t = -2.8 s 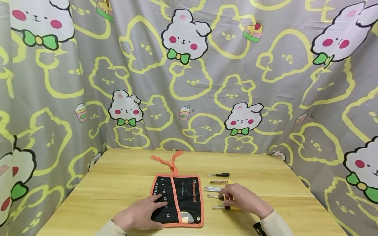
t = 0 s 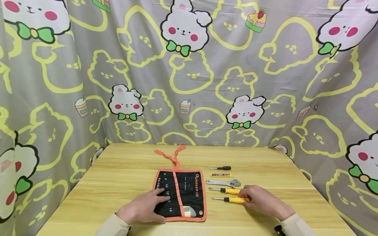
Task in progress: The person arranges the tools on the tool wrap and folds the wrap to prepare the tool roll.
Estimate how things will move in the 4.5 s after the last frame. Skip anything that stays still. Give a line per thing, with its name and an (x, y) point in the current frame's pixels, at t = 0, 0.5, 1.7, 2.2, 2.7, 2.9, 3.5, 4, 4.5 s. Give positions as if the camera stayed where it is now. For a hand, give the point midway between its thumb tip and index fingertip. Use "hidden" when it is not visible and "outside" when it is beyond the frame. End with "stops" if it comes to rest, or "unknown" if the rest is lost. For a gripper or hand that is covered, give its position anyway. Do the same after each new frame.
yellow-handled screwdriver: (230, 199) (228, 199) (215, 199) (210, 200) (207, 200) (206, 200) (200, 201) (197, 201) (195, 201)
right hand: (242, 204) (239, 203) (227, 202) (221, 202) (218, 202) (216, 203) (210, 203) (208, 203) (206, 204)

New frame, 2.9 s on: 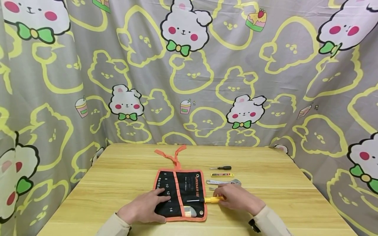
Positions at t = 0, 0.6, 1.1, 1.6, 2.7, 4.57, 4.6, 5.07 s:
yellow-handled screwdriver: (206, 200) (201, 201) (197, 201) (196, 201) (191, 201) (188, 200) stops
right hand: (216, 203) (211, 203) (209, 203) (206, 204) (201, 204) stops

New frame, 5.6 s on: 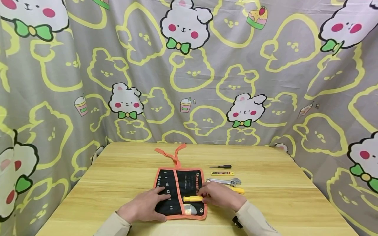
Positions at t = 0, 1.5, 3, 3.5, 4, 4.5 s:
right hand: (200, 202) (197, 202) (191, 201) stops

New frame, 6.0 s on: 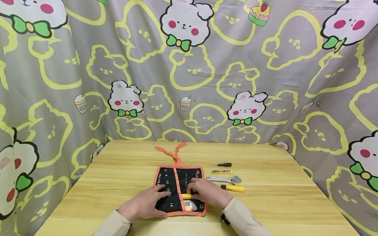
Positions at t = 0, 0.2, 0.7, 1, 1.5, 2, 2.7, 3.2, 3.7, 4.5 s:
right hand: (190, 199) (189, 199) (187, 199) (186, 199) (187, 198) (187, 199) (195, 193) (211, 191) (231, 185) (240, 190)

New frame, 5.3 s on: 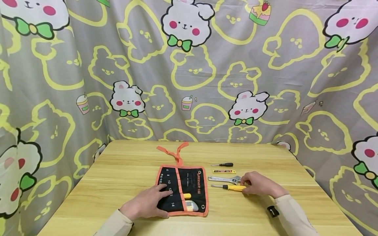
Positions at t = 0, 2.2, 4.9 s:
yellow-handled screwdriver: (229, 187) (210, 185) (194, 188)
right hand: (243, 192) (223, 188) (206, 190)

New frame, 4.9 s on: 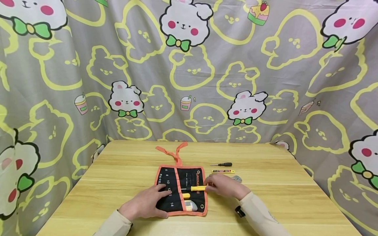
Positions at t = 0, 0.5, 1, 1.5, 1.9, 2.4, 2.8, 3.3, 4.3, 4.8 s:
yellow-handled screwdriver: (193, 188) (191, 189) (189, 189) (188, 189) (188, 188) (188, 189) (187, 189) stops

